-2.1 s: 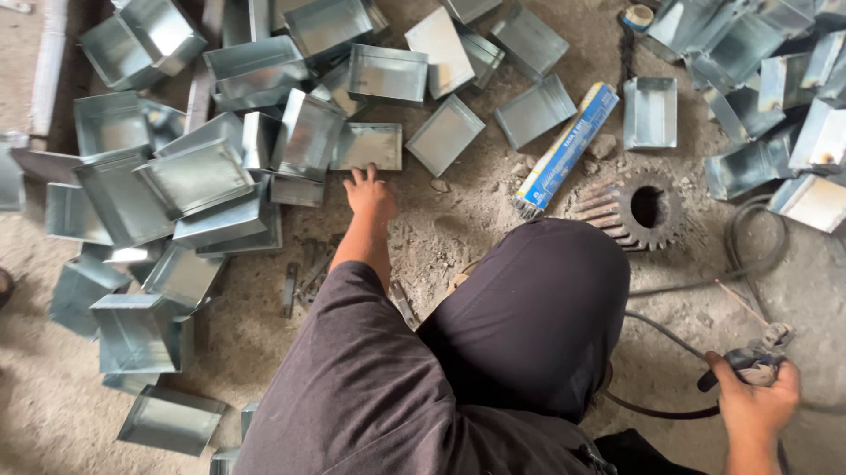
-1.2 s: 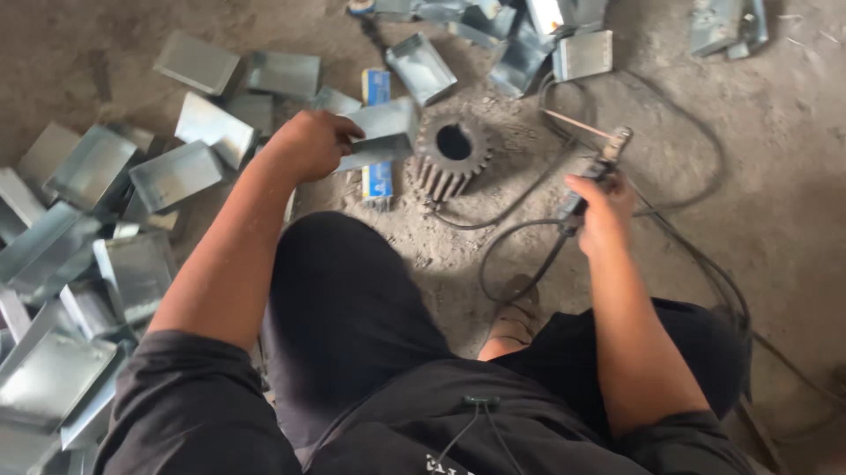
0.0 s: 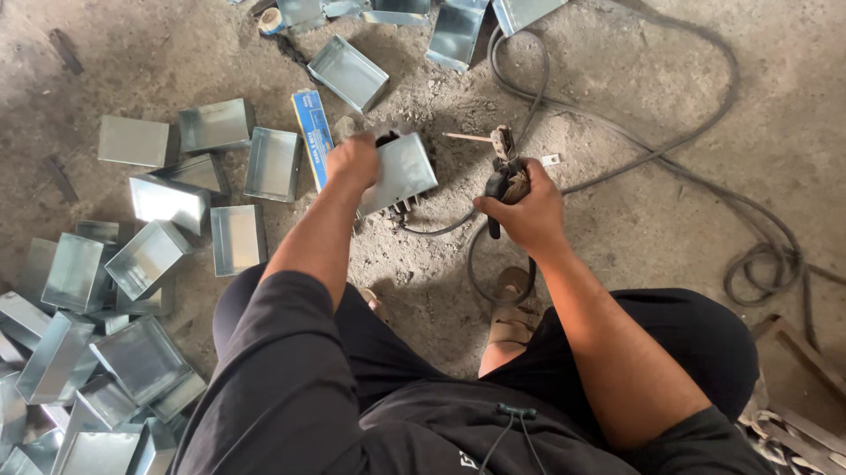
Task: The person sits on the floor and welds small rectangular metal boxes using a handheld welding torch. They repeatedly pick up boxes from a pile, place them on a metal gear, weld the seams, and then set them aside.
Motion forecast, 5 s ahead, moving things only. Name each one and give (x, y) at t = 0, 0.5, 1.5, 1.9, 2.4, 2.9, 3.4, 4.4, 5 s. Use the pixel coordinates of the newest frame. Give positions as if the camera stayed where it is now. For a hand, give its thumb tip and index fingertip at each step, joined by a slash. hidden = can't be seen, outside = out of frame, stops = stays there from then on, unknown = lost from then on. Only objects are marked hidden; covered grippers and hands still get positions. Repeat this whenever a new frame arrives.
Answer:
welding electrode holder with rod: (505, 175) (504, 173) (489, 182) (491, 180) (506, 171) (512, 172) (507, 169) (490, 179) (490, 177)
rectangular galvanized metal box: (398, 170) (402, 144) (406, 152) (408, 151) (406, 150) (387, 117) (400, 154) (410, 155) (411, 153)
left hand: (368, 153)/(370, 148) (375, 149)/(382, 130) (378, 159)/(385, 132) (373, 158)/(383, 141) (375, 155)/(380, 140) (397, 184)/(400, 126) (382, 162)/(378, 135) (387, 156)/(391, 142) (386, 151)/(389, 141)
right hand: (477, 203)/(507, 169) (477, 199)/(513, 162) (468, 208)/(497, 160) (467, 207)/(486, 172) (476, 190)/(509, 157) (479, 192)/(517, 156) (477, 193)/(509, 166) (465, 202)/(495, 168) (466, 201)/(493, 169)

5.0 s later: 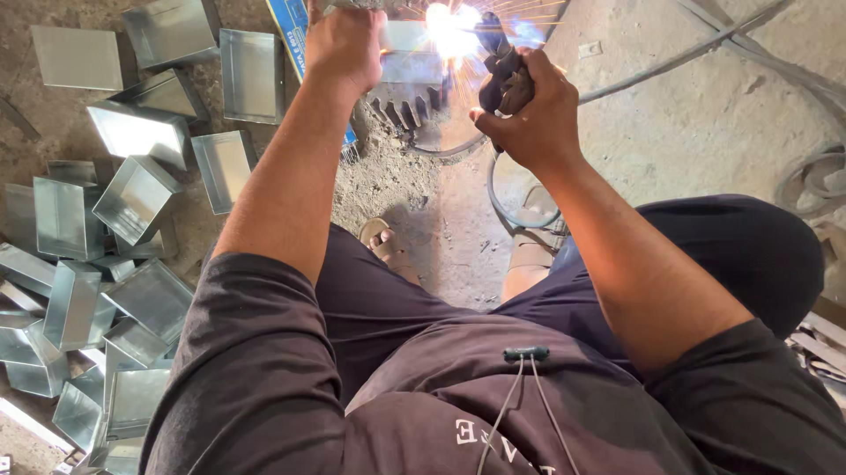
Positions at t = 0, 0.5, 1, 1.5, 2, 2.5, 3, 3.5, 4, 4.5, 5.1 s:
welding electrode holder with rod: (504, 77) (528, 64) (533, 65) (531, 67) (537, 69) (517, 77) (503, 86) (505, 87) (534, 68) (538, 69) (517, 75)
rectangular galvanized metal box: (408, 53) (410, 59) (398, 56) (382, 54) (376, 42) (397, 58) (399, 50) (402, 52) (400, 59) (399, 66) (406, 60)
left hand: (376, 54)/(378, 39) (371, 71)/(373, 42) (366, 80)/(375, 68) (347, 59)/(299, 21) (349, 44)/(341, 13) (371, 72)/(362, 39) (378, 65)/(369, 26) (386, 65)/(358, 19) unknown
right hand: (474, 113)/(507, 65) (491, 90)/(531, 44) (491, 91)/(533, 49) (488, 95)/(536, 47) (497, 98)/(538, 59) (487, 115)/(521, 64) (481, 126)/(513, 63) (482, 125)/(512, 68) (495, 99)/(535, 52) (499, 95)/(542, 53) (484, 110)/(525, 55)

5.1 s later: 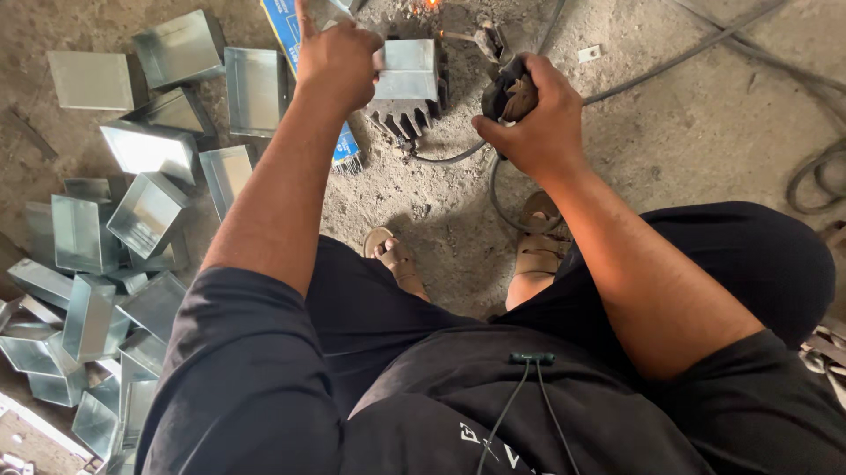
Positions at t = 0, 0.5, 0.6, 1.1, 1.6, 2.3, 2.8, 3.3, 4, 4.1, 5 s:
welding electrode holder with rod: (509, 84) (503, 88) (503, 90) (500, 87) (548, 52) (554, 44) (548, 54) (555, 105) (549, 115) (557, 119) (546, 46)
rectangular galvanized metal box: (402, 70) (407, 65) (408, 67) (406, 67) (402, 66) outside hidden hidden hidden hidden hidden
rectangular galvanized metal box: (229, 178) (229, 178) (229, 178) (229, 178) (229, 178) (229, 178) (229, 178) (229, 178) (209, 297) (203, 291) (378, 78)
left hand: (369, 78)/(375, 54) (370, 75)/(381, 47) (370, 73)/(382, 46) (370, 70)/(373, 58) (367, 69)/(374, 44) outside (317, 88)/(301, 46) (273, 282)/(267, 283) (277, 268)/(282, 262) (273, 259)/(273, 251) (396, 130)/(391, 114)
right hand: (478, 120)/(517, 65) (475, 124)/(511, 66) (475, 123)/(511, 64) (481, 124)/(498, 79) (506, 67)/(541, 39) (513, 63)/(551, 39) (509, 74)/(545, 48) (528, 112)/(553, 85) (528, 125)/(548, 105) (535, 122)/(555, 101) (514, 70)/(544, 48)

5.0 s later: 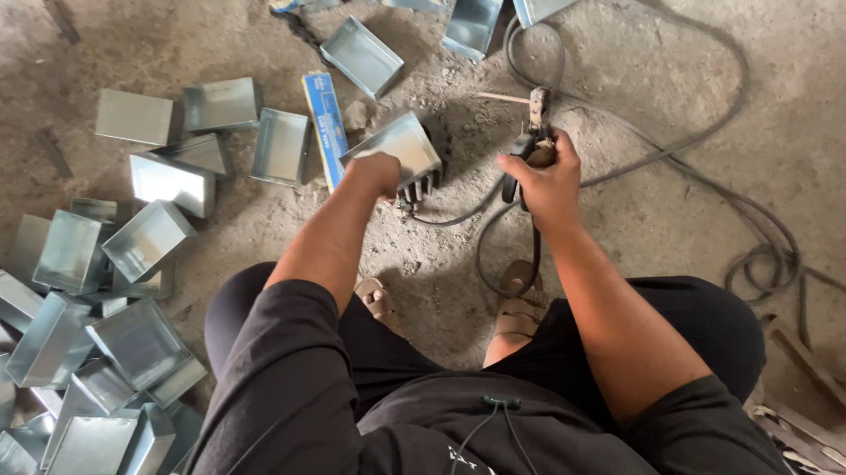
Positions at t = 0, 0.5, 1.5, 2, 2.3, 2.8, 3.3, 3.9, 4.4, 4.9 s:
welding electrode holder with rod: (531, 145) (531, 143) (453, 191) (523, 154) (502, 176) (486, 176) (484, 175) (484, 177) (515, 154) (507, 165)
rectangular galvanized metal box: (395, 152) (387, 146) (344, 148) (397, 141) (398, 139) (398, 135) (399, 133) (401, 135) (380, 105) (403, 138)
left hand: (397, 195)/(394, 181) (354, 142)/(350, 126) (322, 173)/(309, 134) (374, 153)/(379, 117) (375, 146)/(378, 116) (376, 141)/(378, 115) (374, 136)/(375, 114) (376, 129)/(375, 110) (384, 139)/(380, 108) (382, 137)/(381, 125)
right hand: (506, 159)/(529, 146) (502, 158)/(531, 135) (437, 213)/(463, 170) (503, 174)/(529, 144) (480, 215)/(509, 153) (465, 217)/(492, 156) (467, 216)/(492, 154) (468, 216)/(492, 154) (489, 185)/(533, 137) (483, 193)/(523, 158)

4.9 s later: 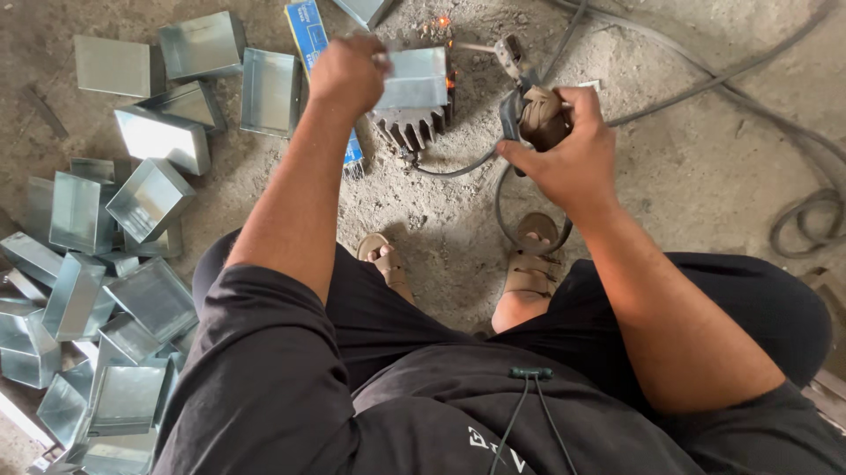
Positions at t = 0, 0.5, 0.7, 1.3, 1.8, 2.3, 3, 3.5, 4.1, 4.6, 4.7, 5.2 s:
welding electrode holder with rod: (533, 108) (527, 111) (528, 112) (529, 109) (528, 109) (540, 102) (538, 99) (531, 110) (518, 117) (519, 117) (519, 119) (541, 103)
rectangular galvanized metal box: (411, 79) (419, 77) (421, 77) (423, 74) (421, 73) (416, 80) (381, 77) (413, 79) (410, 68) (409, 68) (410, 67) (407, 48)
left hand: (386, 77)/(384, 63) (386, 82)/(391, 67) (391, 82)/(395, 63) (390, 79)/(394, 58) (384, 70)/(375, 58) (386, 104)/(389, 69) (357, 87)/(346, 95) (390, 86)/(402, 46) (380, 75)/(382, 47) (378, 70)/(377, 50) (380, 73)/(373, 48) (390, 61)/(380, 17)
right hand: (502, 144)/(552, 100) (493, 150)/(545, 101) (494, 150)/(547, 101) (495, 148)/(546, 97) (497, 148)/(548, 102) (503, 131)/(557, 89) (507, 131)/(560, 88) (496, 143)/(546, 88) (490, 157)/(526, 98) (490, 158)/(529, 99) (501, 159)/(533, 108) (504, 136)/(554, 85)

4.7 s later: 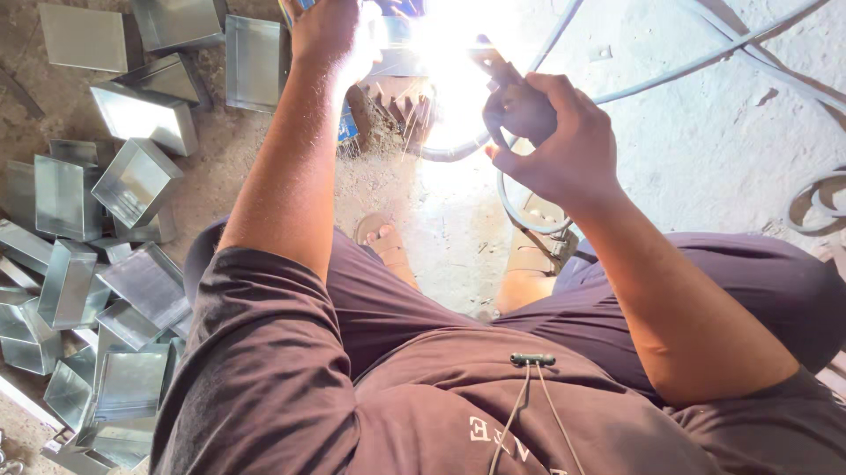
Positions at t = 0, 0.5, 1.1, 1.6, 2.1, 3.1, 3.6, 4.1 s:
welding electrode holder with rod: (518, 103) (542, 85) (541, 85) (531, 90) (525, 94) (550, 77) (559, 63) (556, 79)
rectangular galvanized metal box: (400, 46) (397, 25) (394, 40) (412, 59) (414, 51) (409, 66) (417, 95) outside
left hand: (369, 53)/(360, 26) (379, 40)/outside (369, 53)/(352, 28) (378, 66)/(385, 47) (373, 56)/(386, 47) (379, 72)/(383, 52) (388, 118)/(393, 85) outside
right hand: (499, 147)/(533, 91) (502, 123)/(556, 66) (504, 123)/(555, 67) (495, 133)/(543, 71) (495, 137)/(537, 70) (510, 112)/(568, 50) (517, 105)/(582, 41) (517, 108)/(578, 54)

